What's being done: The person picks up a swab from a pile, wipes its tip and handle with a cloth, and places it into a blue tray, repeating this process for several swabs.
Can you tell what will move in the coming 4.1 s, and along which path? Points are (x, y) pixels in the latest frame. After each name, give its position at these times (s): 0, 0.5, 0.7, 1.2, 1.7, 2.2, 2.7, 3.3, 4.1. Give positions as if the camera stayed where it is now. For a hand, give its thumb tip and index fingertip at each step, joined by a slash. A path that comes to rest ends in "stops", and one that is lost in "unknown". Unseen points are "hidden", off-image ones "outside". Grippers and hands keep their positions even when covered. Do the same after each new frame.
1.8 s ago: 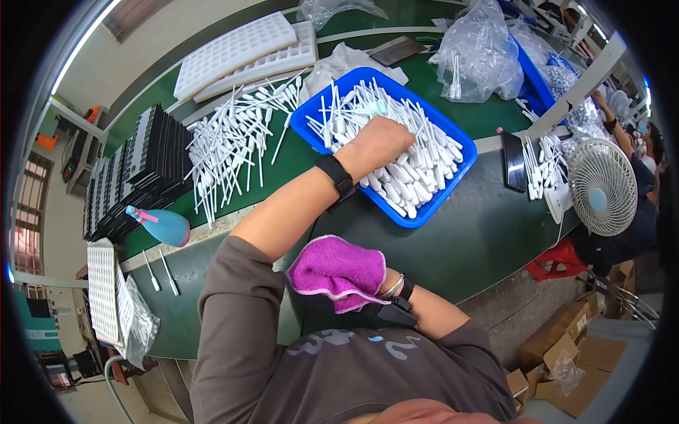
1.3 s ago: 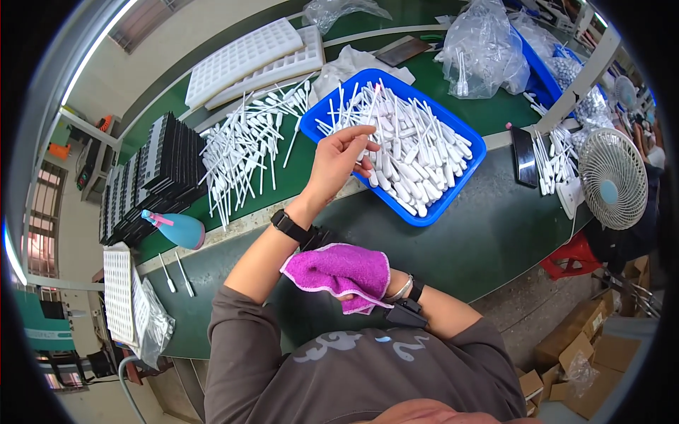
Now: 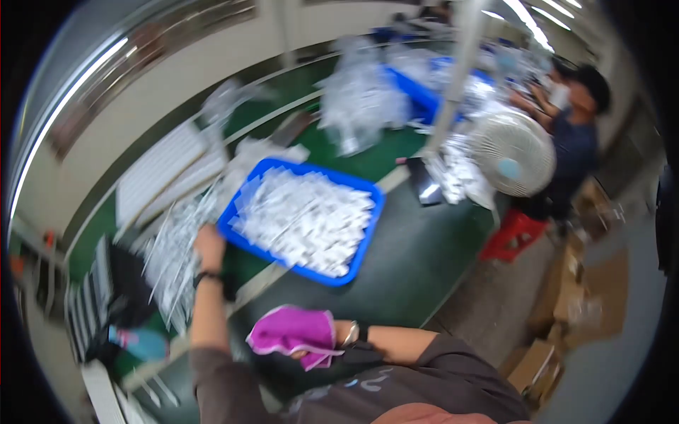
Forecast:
magenta cleaning cloth: (294, 333) (298, 318) (298, 320) (299, 317) (296, 316) (311, 307) (292, 302) (312, 298) (295, 325)
white swab: hidden (213, 268) (230, 289) (245, 297) (226, 296) (228, 295) (266, 294) (302, 318) (271, 325)
left hand: (215, 228)/(215, 232) (194, 291)/(199, 283) (222, 315)/(229, 309) (234, 321)/(241, 314) (228, 321)/(234, 314) (231, 324)/(233, 313) (265, 327)/(267, 321) (301, 330)/(307, 339) (256, 319)/(259, 323)
right hand: (287, 335)/(266, 336) (282, 307)/(272, 324) (282, 314)/(268, 318) (285, 314)/(270, 313) (280, 307)/(270, 313) (295, 285)/(283, 295) (280, 298)/(279, 273) (303, 277)/(299, 286) (275, 331)/(269, 326)

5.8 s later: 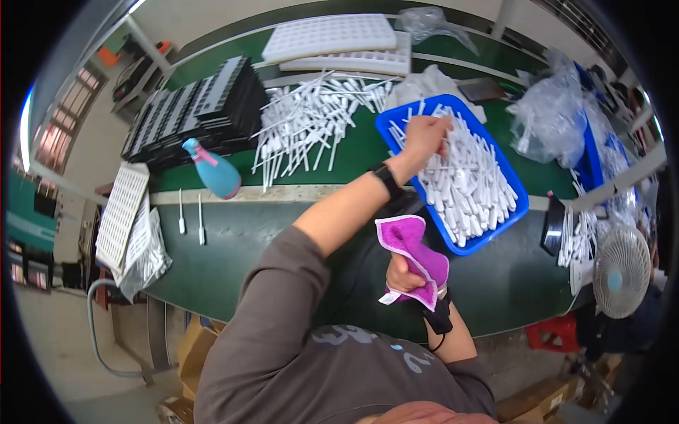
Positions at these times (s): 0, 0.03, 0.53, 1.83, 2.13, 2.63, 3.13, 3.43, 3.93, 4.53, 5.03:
magenta cleaning cloth: (414, 258) (407, 256) (396, 252) (419, 237) (417, 234) (420, 232) (402, 242) (434, 241) (429, 229) (369, 256) (351, 253)
white swab: hidden hidden hidden (342, 145) (338, 175) (342, 182) (398, 230) (404, 260) (407, 237) (345, 226) (322, 223)
left hand: (446, 118)/(449, 132) (443, 117)/(446, 130) (338, 122)/(342, 118) (320, 166)/(320, 157) (331, 199)/(335, 199) (339, 210)/(343, 209) (386, 254)/(384, 249) (393, 274)/(396, 286) (387, 270)/(387, 275) (342, 219)/(346, 224) (302, 200)/(311, 196)
right hand: (418, 246)/(406, 264) (412, 247)/(400, 265) (390, 239)/(371, 254) (416, 212)/(399, 210) (419, 205)/(402, 203) (410, 217)/(412, 202) (393, 224)/(387, 225) (443, 211)/(439, 220) (440, 209)/(427, 204) (350, 259)/(349, 228) (354, 264)/(338, 254)

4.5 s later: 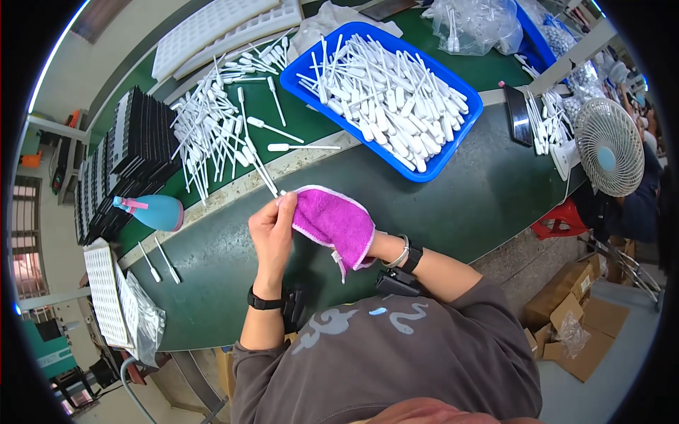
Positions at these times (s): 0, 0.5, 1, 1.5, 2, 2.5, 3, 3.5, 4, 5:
magenta cleaning cloth: (332, 223) (311, 227) (328, 214) (334, 214) (334, 226) (345, 209) (340, 213) (341, 212) (358, 193) (350, 204)
white swab: (295, 201) (270, 209) (285, 204) (300, 221) (276, 202) (273, 153) hidden hidden hidden hidden
white swab: (303, 147) (303, 147) (303, 147) (303, 147) (303, 147) (303, 147) (303, 147) (299, 140) (264, 150) (324, 163)
left hand: (287, 196)/(295, 199) (240, 196)/(249, 187) (255, 197)/(263, 198) (273, 221)/(285, 219) (245, 182)/(256, 189) (237, 123)/(248, 133) (302, 64)/(304, 75) (274, 149)/(275, 135) (261, 184)/(274, 174) (328, 207)/(312, 177)
right hand: (314, 234)/(299, 202) (319, 238)/(300, 234) (320, 213)/(301, 196) (321, 211)/(307, 217) (323, 219)/(316, 233) (333, 205)/(337, 222) (327, 201)/(339, 227) (329, 203)/(341, 226) (347, 179)/(354, 197) (334, 194)/(326, 205)

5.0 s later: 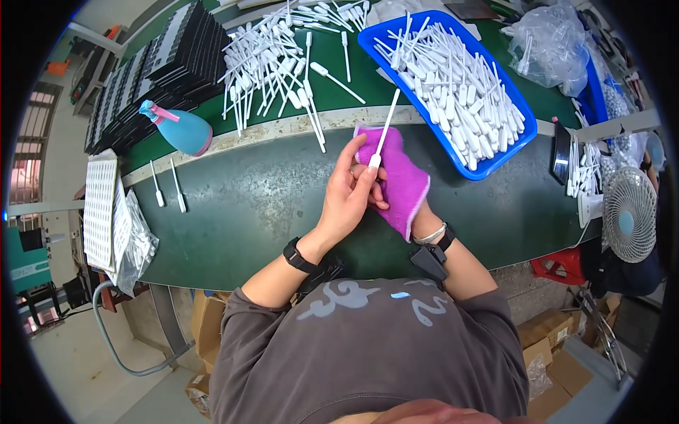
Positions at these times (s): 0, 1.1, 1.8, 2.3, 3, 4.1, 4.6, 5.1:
magenta cleaning cloth: (396, 178) (377, 183) (389, 196) (388, 193) (388, 192) (417, 169) (416, 162) (426, 177)
white swab: (385, 129) (330, 137) (341, 140) (341, 142) (404, 44) hidden hidden hidden
white swab: (337, 83) (337, 83) (337, 83) (337, 83) (337, 83) (340, 115) (350, 125) (398, 191)
left hand: (377, 173)/(368, 139) (341, 145)/(344, 149) (356, 157)/(358, 156) (353, 156)/(356, 155) (402, 43)/(402, 53) (332, 140)/(345, 134) (341, 153)/(352, 143) (389, 199)/(392, 207)
right hand: (384, 163)/(371, 171) (364, 175)/(353, 175) (362, 196)/(363, 172) (361, 190)/(360, 162) (380, 182)/(378, 204) (414, 139)/(403, 159) (406, 152)/(403, 136) (416, 153)/(411, 162)

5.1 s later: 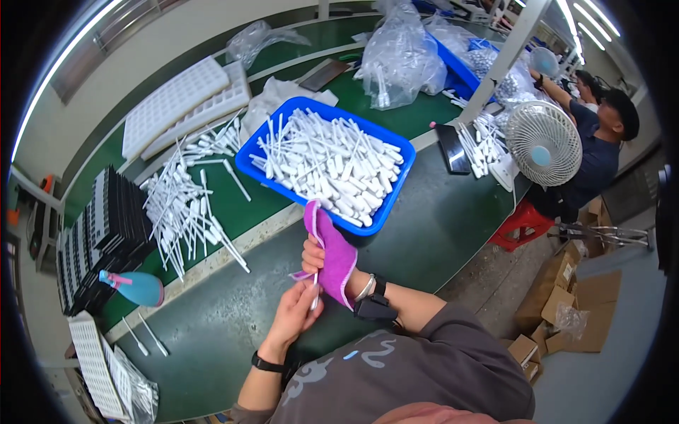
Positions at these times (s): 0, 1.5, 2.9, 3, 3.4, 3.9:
magenta cleaning cloth: (332, 253) (292, 292) (308, 281) (313, 279) (319, 272) (321, 268)
white swab: (316, 277) (248, 276) hidden hidden hidden hidden
white swab: (229, 244) (229, 244) (229, 244) (229, 244) (229, 244) (238, 232)
white swab: (228, 249) (228, 249) (228, 249) (228, 249) (228, 249) (240, 238)
left hand: (312, 287)/(319, 292) (220, 273)/(232, 268) (254, 138)/(261, 147) (238, 157)/(241, 156) (210, 229)/(217, 223) (216, 234)/(216, 230)
right hand: (314, 239)/(315, 248) (279, 299)/(275, 311) (288, 269)/(289, 284) (291, 265)/(289, 279) (298, 251)/(292, 262) (298, 246)/(298, 260)

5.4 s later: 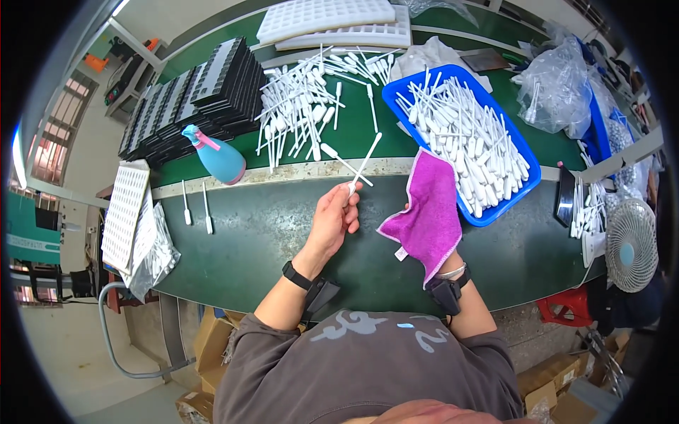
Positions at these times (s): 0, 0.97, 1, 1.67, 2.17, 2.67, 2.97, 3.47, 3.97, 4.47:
magenta cleaning cloth: (428, 215) (434, 222) (428, 221) (389, 230) (388, 232) (407, 236) (400, 235) (417, 235) (422, 222) (425, 217)
white swab: (365, 163) (412, 235) (410, 231) (367, 215) (354, 200) (424, 145) (436, 97) hidden hidden hidden
white swab: (347, 164) (347, 164) (347, 164) (347, 164) (347, 164) (347, 164) (349, 164) (352, 164) (357, 148) (363, 160)
left hand: (346, 187)/(360, 188) (401, 240)/(401, 256) (403, 240)/(403, 255) (361, 203)/(357, 213) (318, 173)/(330, 191) (395, 105)/(401, 127) (438, 86)/(436, 99) (328, 149)/(334, 143) (349, 175)/(359, 176) (360, 189)/(371, 189)
right hand: (400, 214)/(419, 186) (428, 202)/(422, 218) (418, 207)/(412, 222) (373, 228)/(371, 228) (370, 228)/(365, 207) (400, 215)/(391, 230) (397, 211)/(396, 236) (411, 202)/(411, 224) (392, 217)/(404, 204) (398, 215)/(415, 186)

